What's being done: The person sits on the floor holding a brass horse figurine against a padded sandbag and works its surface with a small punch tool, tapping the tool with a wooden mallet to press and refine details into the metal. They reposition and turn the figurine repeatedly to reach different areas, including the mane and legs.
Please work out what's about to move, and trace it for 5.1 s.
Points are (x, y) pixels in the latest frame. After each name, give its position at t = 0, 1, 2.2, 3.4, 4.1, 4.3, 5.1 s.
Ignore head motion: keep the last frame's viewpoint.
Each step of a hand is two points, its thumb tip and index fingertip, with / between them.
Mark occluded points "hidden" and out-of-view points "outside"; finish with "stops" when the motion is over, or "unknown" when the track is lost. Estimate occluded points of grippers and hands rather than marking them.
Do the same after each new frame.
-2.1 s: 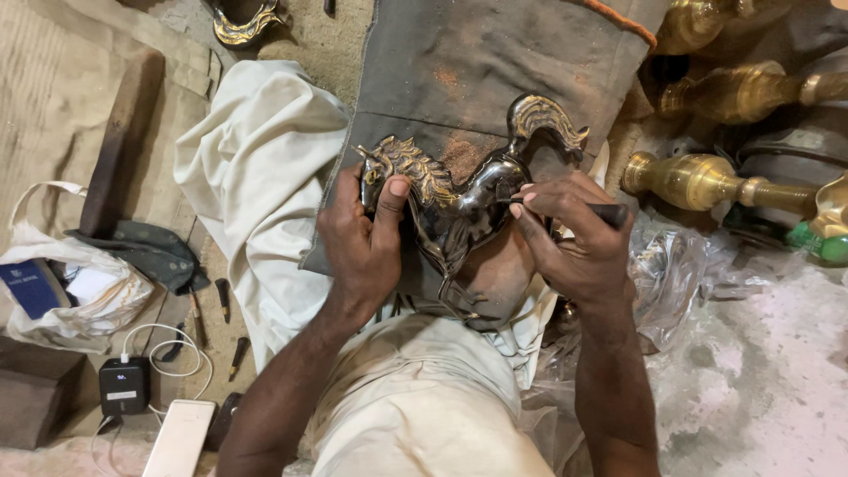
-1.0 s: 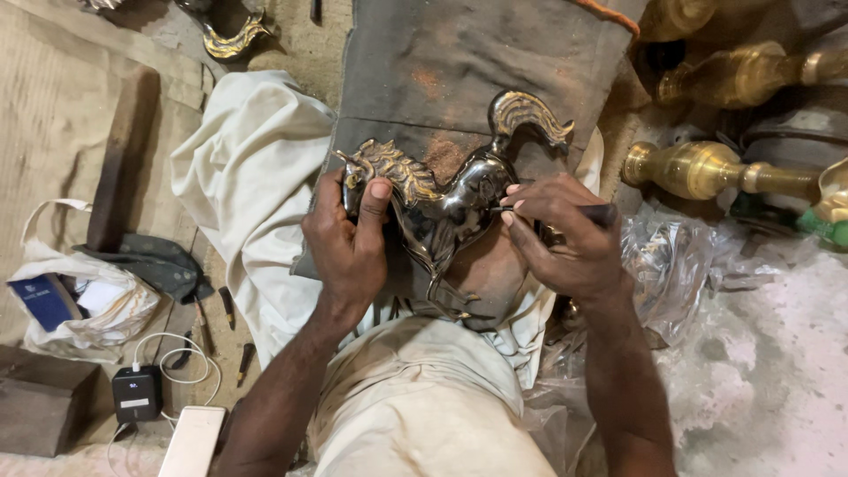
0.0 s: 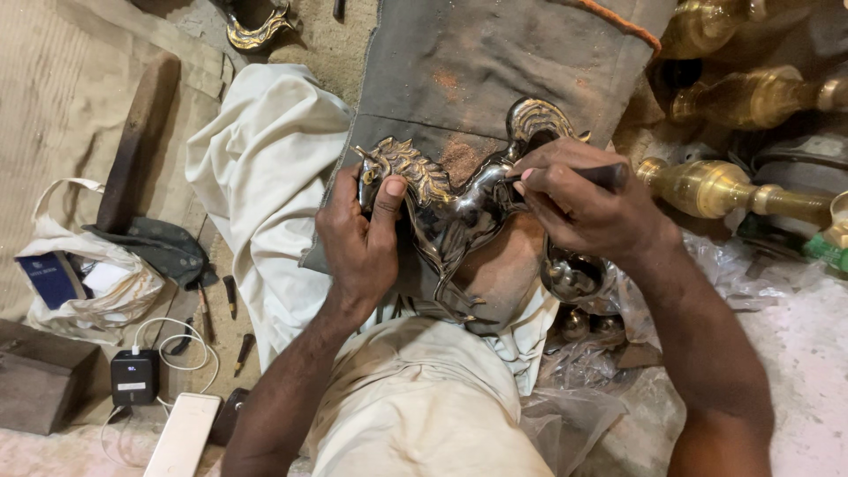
dark brass horse figurine: (468, 212) (465, 212) (462, 211) (477, 168) (486, 172) (489, 166) (476, 217)
dark-handled engraving punch: (567, 176) (573, 205) (572, 212) (678, 271) (534, 328) (534, 328) hidden
left hand: (397, 178)/(382, 171) (393, 176)/(380, 167) (392, 173)/(374, 166) (451, 292)/(413, 269) (413, 226)/(431, 179) (433, 190)/(491, 121) (465, 261)/(455, 192)
right hand: (517, 190)/(530, 183) (518, 201)/(531, 199) (518, 221)/(540, 213) (635, 262)/(638, 255) (513, 359)/(518, 339) (511, 358)/(515, 340) (575, 302)/(583, 275)

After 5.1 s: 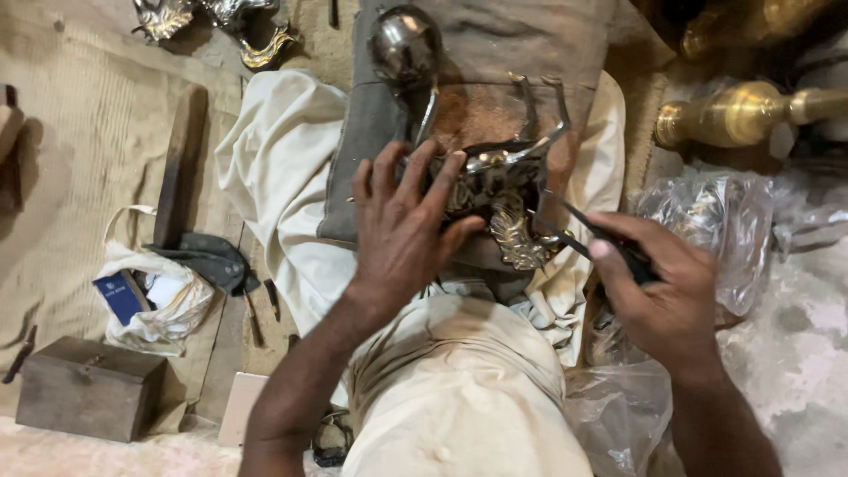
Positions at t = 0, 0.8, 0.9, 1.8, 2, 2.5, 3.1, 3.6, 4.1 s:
two-pronged metal dividers: (603, 241) (552, 216) (554, 219) (560, 208) (566, 208) (566, 188) (569, 192) (556, 176) (544, 161)
left hand: (477, 227)/(453, 157) (518, 209)/(459, 156) (518, 208)/(461, 155) (517, 209)/(464, 155) (517, 206)/(465, 156) (519, 203)/(466, 157) (516, 206)/(465, 158) (511, 221)/(470, 154) (526, 201)/(474, 149)
right hand: (597, 248)/(600, 219) (551, 241)/(556, 198) (553, 246)/(556, 206) (557, 237)/(552, 193) (561, 234)/(560, 194) (555, 213)/(545, 170) (556, 217)/(552, 178) (585, 203)/(541, 186) (568, 190)/(530, 170)

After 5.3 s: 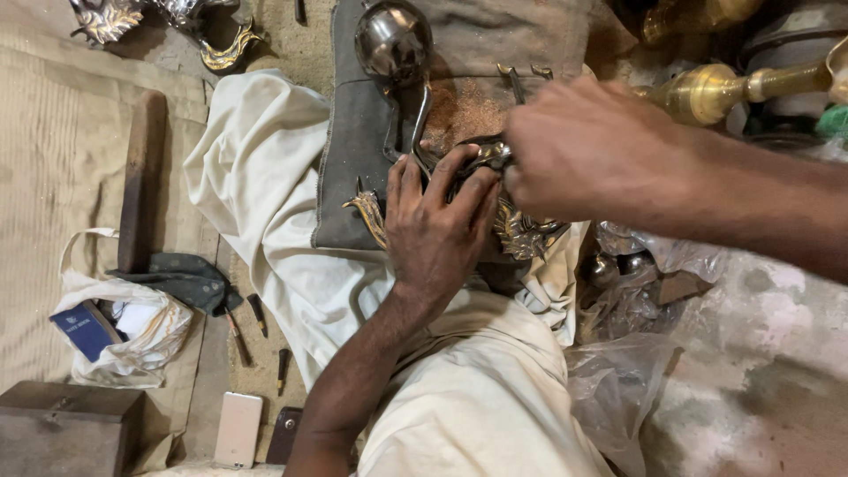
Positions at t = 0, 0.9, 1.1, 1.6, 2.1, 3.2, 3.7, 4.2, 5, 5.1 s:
two-pronged metal dividers: hidden (523, 207) (521, 202) (507, 204) (541, 224) hidden (593, 208) (566, 207) hidden hidden
left hand: (494, 191)/(486, 170) (478, 221)/(468, 131) (478, 221)/(470, 137) (481, 220)/(472, 137) (474, 228)/(503, 175) (475, 226)/(483, 160) (539, 209)/(489, 144) (526, 194)/(484, 142) (524, 190)/(494, 139) (527, 191)/(498, 138)
right hand: (557, 168)/(568, 173) (550, 253)/(507, 204) (538, 250)/(513, 202) (510, 260)/(509, 215) (560, 261)/(536, 237) (570, 207)/(537, 182) (591, 211)/(581, 192) (564, 224)/(562, 187) (589, 209)/(555, 180) (600, 207)/(561, 179)

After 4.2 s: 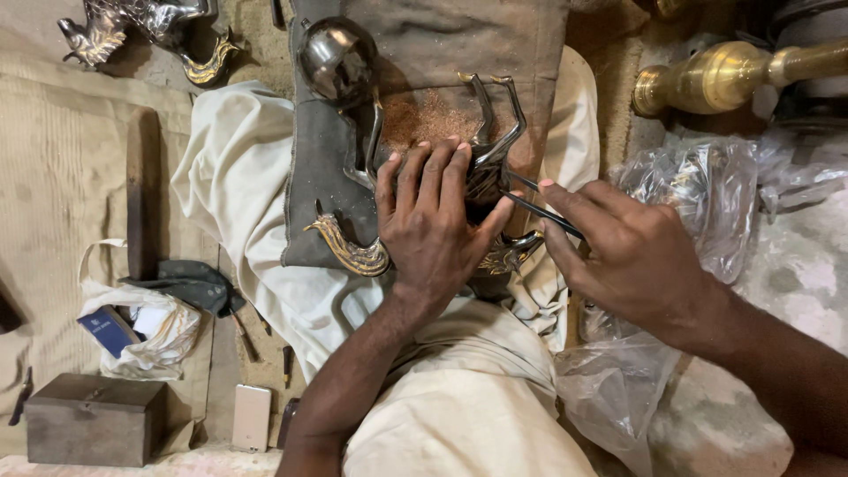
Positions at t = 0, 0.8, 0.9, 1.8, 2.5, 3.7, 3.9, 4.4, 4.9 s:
two-pronged metal dividers: (551, 212) hidden hidden (553, 170) (567, 178) (559, 207) (561, 199) (550, 196) (595, 295)
left hand: (509, 198)/(460, 146) (507, 194)/(472, 142) (511, 195)/(476, 140) (519, 187)/(478, 139) (519, 187)/(475, 138) (474, 221)/(522, 178) (472, 228)/(516, 184) (463, 235)/(505, 188) outside
right hand: (548, 230)/(547, 190) (577, 214)/(541, 182) (588, 211)/(547, 180) (583, 206)/(549, 164) (557, 213)/(561, 160) (592, 254)/(576, 239) (621, 245)/(588, 232) (599, 222)/(562, 215) (579, 284)/(600, 270)

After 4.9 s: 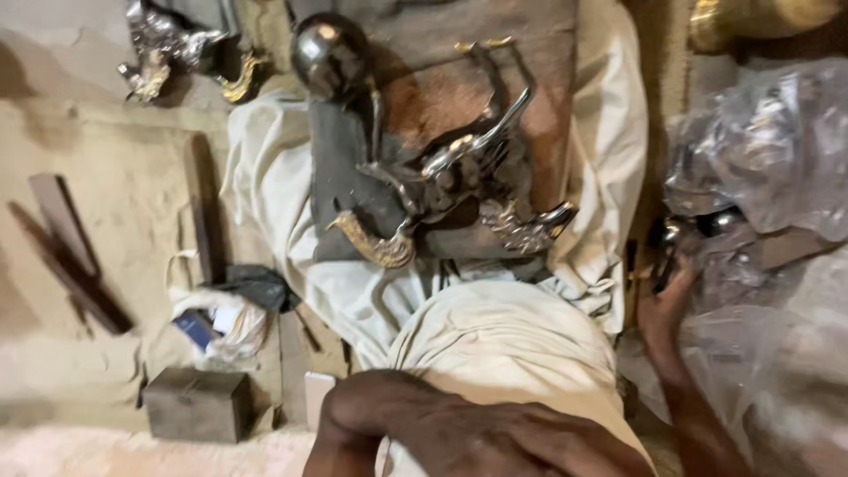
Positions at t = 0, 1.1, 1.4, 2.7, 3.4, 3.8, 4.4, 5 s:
dark-handled engraving punch: (631, 261) (690, 217) (721, 194) (483, 152) (490, 136) (496, 159) (506, 181) (531, 223)
left hand: outside outside (479, 428)/(496, 469) (428, 253)/(438, 258) (426, 251)/(435, 263) (422, 251)/(433, 262) (421, 253)/(427, 266) (412, 237)/(433, 250)
right hand: (643, 255)/(668, 236) (639, 246)/(650, 248) (706, 202)/(756, 174) (449, 161)/(463, 154) (460, 159)/(464, 153) (459, 172)/(461, 176) (467, 193)/(465, 193) (486, 216)/(490, 208)

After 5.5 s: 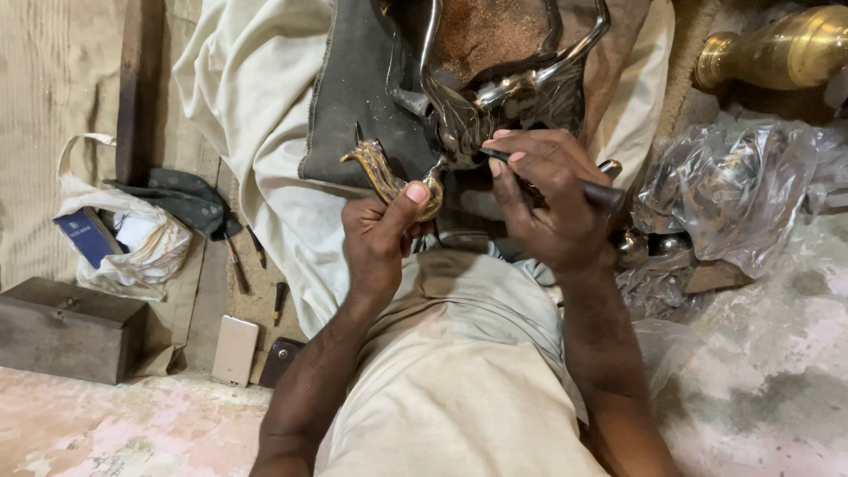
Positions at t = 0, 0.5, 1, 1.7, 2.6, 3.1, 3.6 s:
dark brass horse figurine: (504, 106) (507, 107) (501, 116) (528, 106) (508, 116) (500, 110) (494, 105)
dark-handled engraving punch: (551, 175) (561, 174) (549, 198) (593, 193) (584, 193) (578, 186) (576, 188)
left hand: (415, 187)/(424, 223) (416, 198)/(430, 233) (406, 197)/(415, 229) (498, 233)/(514, 254) (476, 246)/(488, 258) (474, 240)/(486, 268) (469, 239)/(480, 264)
right hand: (488, 161)/(511, 157) (494, 165)/(520, 168) (490, 183)/(512, 187) (561, 176)/(586, 175) (549, 177)/(565, 177) (536, 178)/(556, 177) (527, 189)/(550, 188)

